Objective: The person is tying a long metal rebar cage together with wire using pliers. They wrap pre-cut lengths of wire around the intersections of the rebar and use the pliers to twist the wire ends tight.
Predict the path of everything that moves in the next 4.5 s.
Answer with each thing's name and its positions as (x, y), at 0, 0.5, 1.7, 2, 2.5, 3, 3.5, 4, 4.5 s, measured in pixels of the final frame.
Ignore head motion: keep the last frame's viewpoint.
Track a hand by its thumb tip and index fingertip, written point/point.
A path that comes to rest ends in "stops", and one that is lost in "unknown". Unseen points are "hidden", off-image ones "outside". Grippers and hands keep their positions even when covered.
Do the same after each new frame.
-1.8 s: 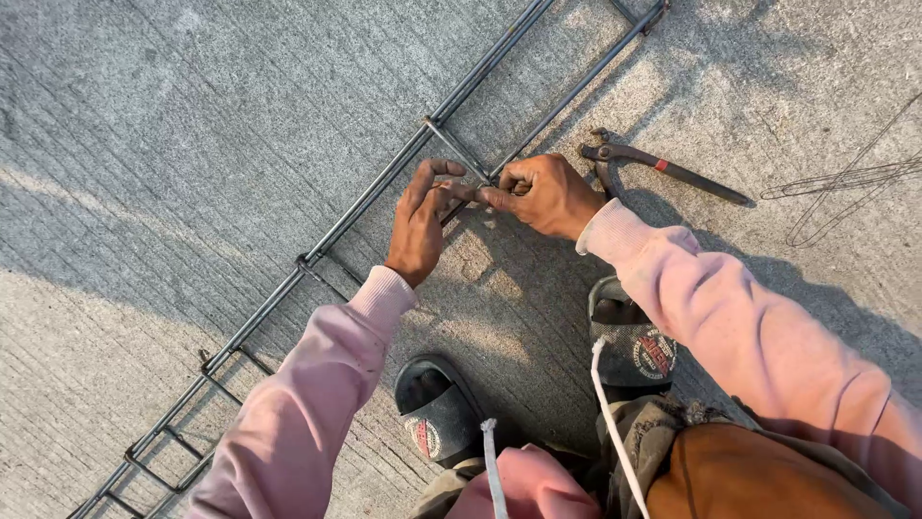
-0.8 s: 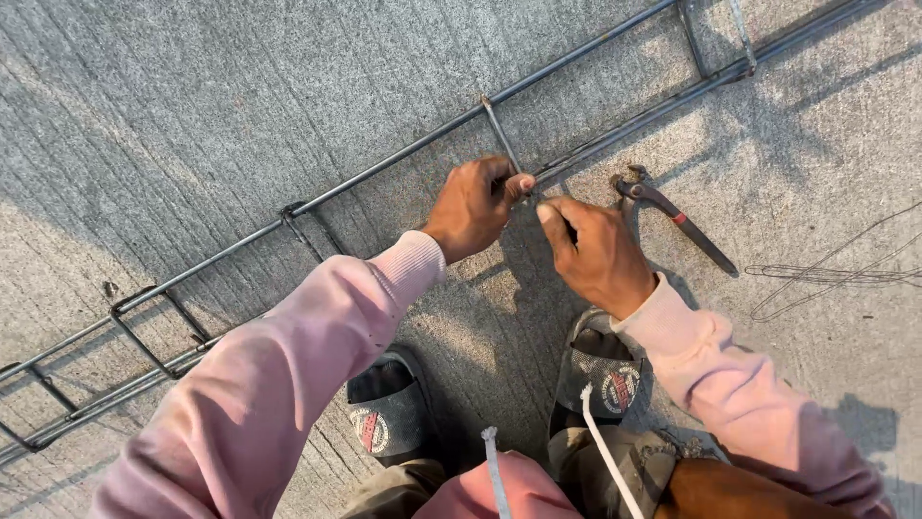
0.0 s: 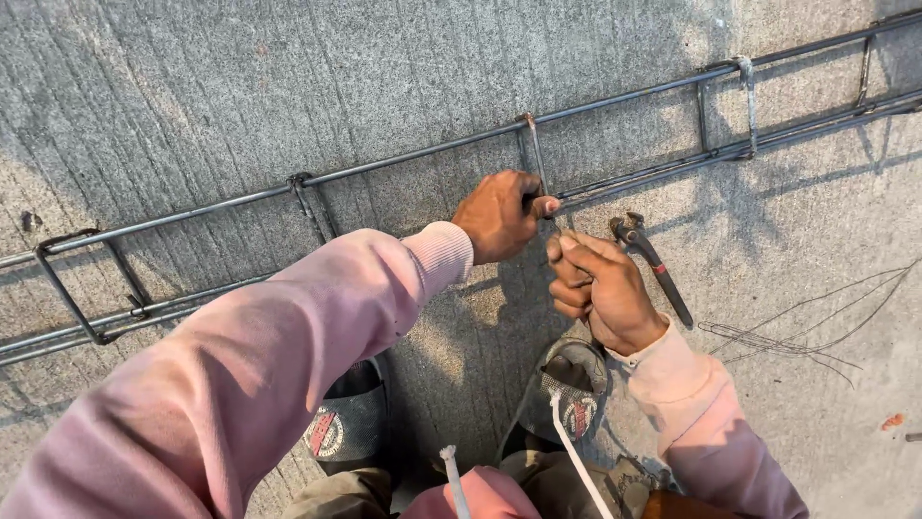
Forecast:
metal pliers with red bands: (648, 262) (625, 272) (606, 275) (597, 274) (600, 257) (615, 288) (622, 280) (643, 255) (599, 293)
thin piece of tie wire: (559, 228) (563, 223) (575, 214) hidden hidden hidden hidden (568, 230) (561, 220)
left hand: (559, 200)/(526, 221) (560, 196)/(549, 201) (540, 192)/(536, 178) (544, 195)/(534, 181) (550, 197)/(536, 182) (550, 206)/(535, 173) (550, 202)/(542, 157) (553, 187)/(544, 166) (555, 190)/(535, 179)
right hand: (570, 244)/(556, 261) (597, 289)/(648, 261) (597, 288)/(595, 273) (588, 290)/(592, 280) (600, 285)/(610, 272) (586, 313)/(596, 264) (596, 316)/(610, 300) (667, 284)/(670, 243) (594, 346)/(595, 355)

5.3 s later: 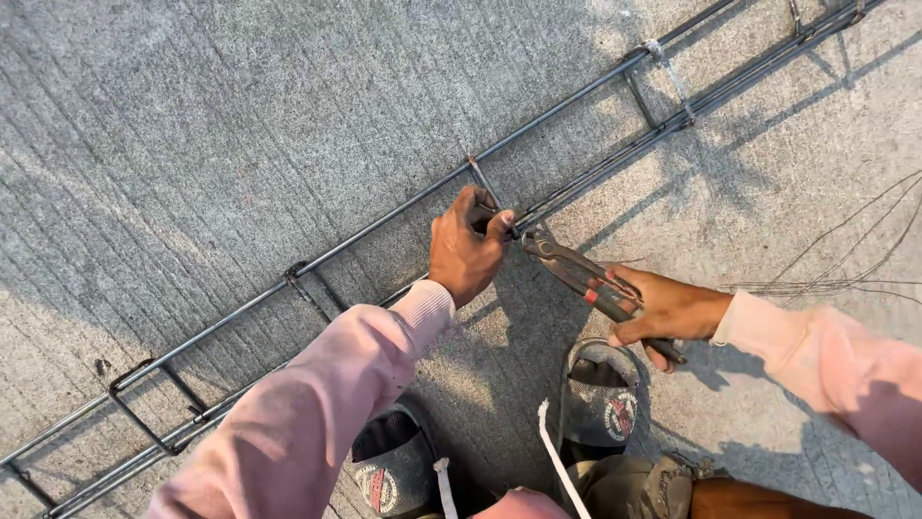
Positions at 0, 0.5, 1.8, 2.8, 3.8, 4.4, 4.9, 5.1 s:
metal pliers with red bands: (592, 285) (586, 300) (526, 315) (609, 334) (581, 284) (608, 241) (567, 155) (584, 116)
thin piece of tie wire: (521, 239) (521, 247) (520, 248) (532, 252) (543, 270) (556, 280) (480, 129) (504, 84)
left hand: (511, 213)/(492, 211) (510, 215)/(492, 210) (482, 201)/(496, 212) (511, 177)/(499, 198) (555, 310)/(532, 311) (562, 287)/(557, 274) (491, 129)/(488, 175) (469, 35)/(455, 78)
right hand: (611, 340)/(592, 296) (602, 329)/(577, 338) (500, 317)/(510, 341) (634, 368)/(620, 330) (591, 312)/(587, 286) (635, 285)/(610, 227) (574, 137)/(593, 110) (609, 125)/(646, 100)

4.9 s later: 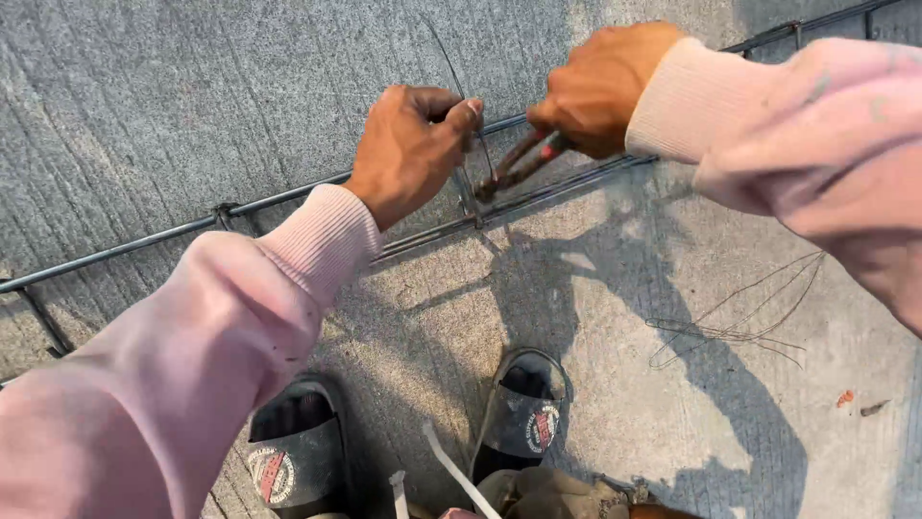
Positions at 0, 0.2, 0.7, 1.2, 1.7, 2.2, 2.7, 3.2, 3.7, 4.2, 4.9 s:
metal pliers with red bands: (540, 151) (560, 120) (566, 311) (562, 288) (562, 288) (562, 288) (562, 288) (562, 288) (562, 288) (562, 288) (577, 319)
thin piece of tie wire: (464, 98) (498, 50) (570, 336) (531, 242) (476, 218) (476, 214) (480, 212) (496, 198) (494, 208) (493, 229) (500, 257)
left hand: (476, 100)/(462, 149) outside/(451, 30) (559, 383)/(571, 358) (522, 335)/(542, 317) (461, 197)/(461, 199) (468, 221)/(477, 215) (480, 209)/(470, 219) (473, 209)/(464, 231) (479, 208)/(467, 228) (463, 211)/(467, 225) (479, 217)/(468, 217)
right hand: (551, 132)/(573, 111) (584, 131)/(620, 116) (591, 334)/(565, 298) (531, 262)/(530, 264) (489, 232)/(492, 231) (487, 242)/(490, 235) (486, 249)/(484, 238) (515, 210)/(522, 207) (511, 215)/(518, 222) (522, 247)/(535, 276) (590, 341)/(594, 325)

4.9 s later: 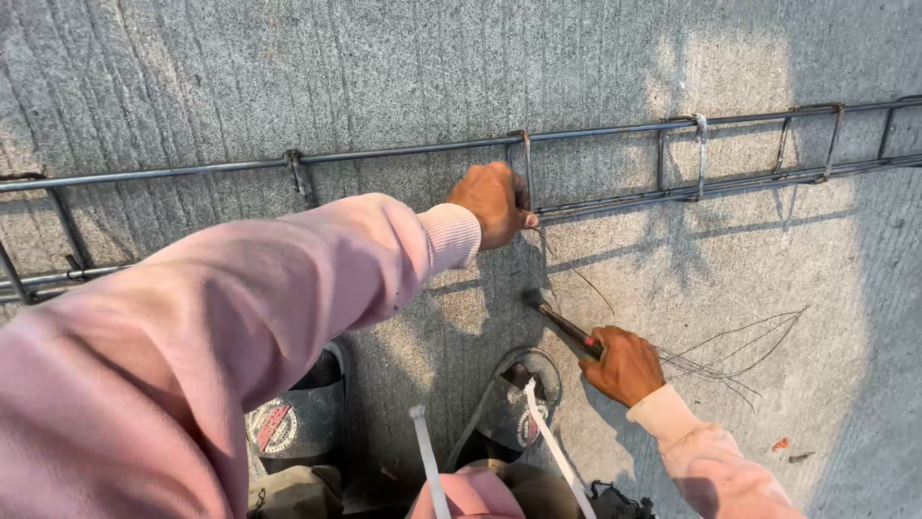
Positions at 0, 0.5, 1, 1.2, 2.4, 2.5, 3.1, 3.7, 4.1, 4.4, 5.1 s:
metal pliers with red bands: (579, 336) (599, 284) (603, 271) (604, 271) (603, 288) (601, 298) (627, 224) (613, 271) (579, 299) (589, 273) (564, 305)
thin piece of tie wire: (569, 265) (569, 265) hidden hidden (533, 244) (542, 260) (546, 256) (572, 268) (549, 249) (554, 238) (554, 247)
left hand: (534, 222)/(521, 219) (532, 219)/(521, 202) (522, 210)/(517, 190) (512, 202)/(515, 186) (512, 224)/(519, 216) (504, 226)/(516, 217) (523, 229)/(523, 221) (516, 231)/(521, 219) stops
right hand: (589, 359)/(595, 345) (621, 325)/(617, 286) (630, 315)/(626, 276) (636, 309)/(633, 278) (605, 321)/(632, 310) (598, 335)/(610, 314) (660, 238)/(680, 216) (636, 319)/(656, 280) (596, 365)/(575, 336) (615, 329)/(630, 294) (589, 346)/(565, 328)

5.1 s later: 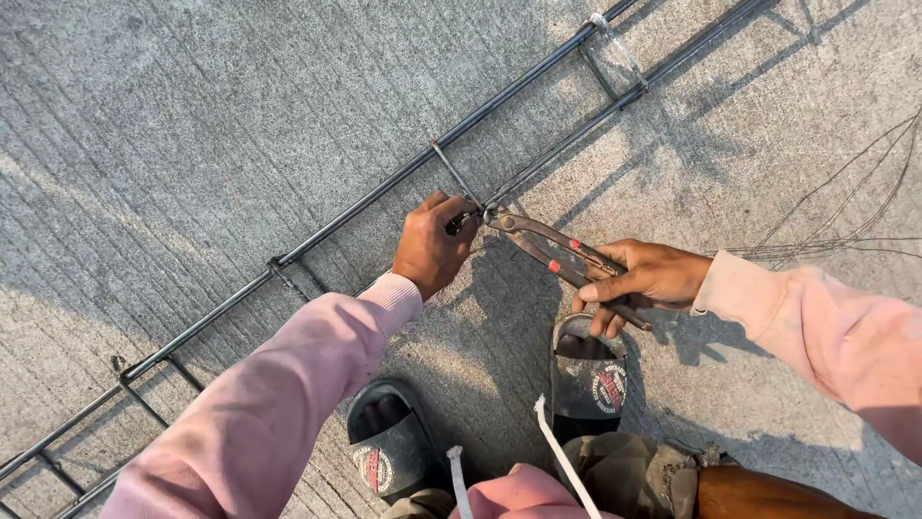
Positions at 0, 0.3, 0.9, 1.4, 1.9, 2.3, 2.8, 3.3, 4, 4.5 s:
metal pliers with red bands: (566, 258) (610, 230) (595, 229) (600, 237) stops
thin piece of tie wire: (486, 221) (480, 246) (501, 236) (545, 103) (538, 36) (536, 138) (419, 133) (430, 133) (435, 148) (427, 139)
left hand: (475, 222)/(475, 212) (473, 253)/(459, 224) (485, 245)/(488, 246) (548, 88)/(534, 62) (494, 1)/(477, 49) (535, 137)/(533, 141) (407, 132)/(409, 130) (421, 124)/(426, 130) (419, 172)/(422, 148) (409, 186)/(429, 156)
right hand: (587, 289)/(573, 280) (623, 268)/(629, 258) (585, 245)/(592, 229) (562, 165)/(538, 190) (630, 166)/(615, 189) (586, 191)/(578, 176) (504, 155)/(517, 162) (457, 150)/(462, 152) (448, 155)/(458, 157) (427, 132)/(438, 131)

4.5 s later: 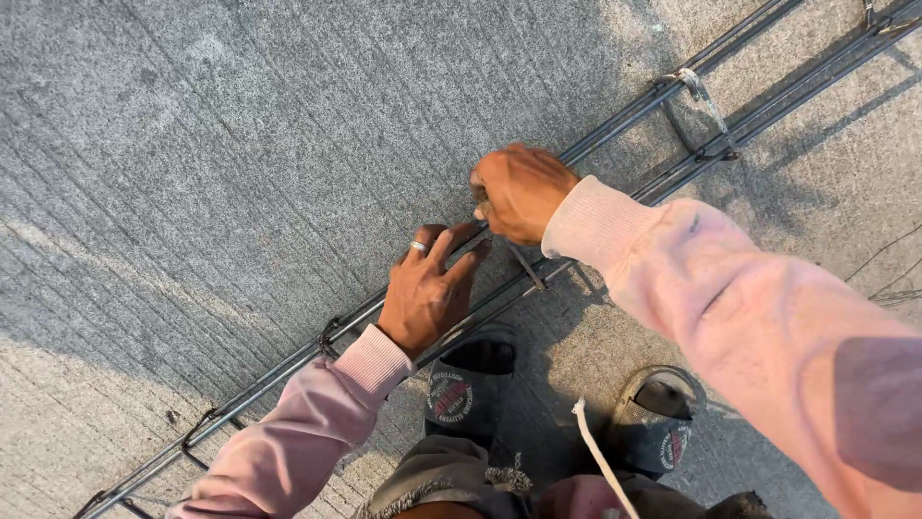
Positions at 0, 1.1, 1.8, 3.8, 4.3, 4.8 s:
left hand: (462, 272)/(486, 246) (481, 237)/(462, 214) (477, 220)/(482, 210) unknown
right hand: (480, 210)/(492, 204) (485, 225)/(498, 211) (496, 225)/(493, 209) unknown

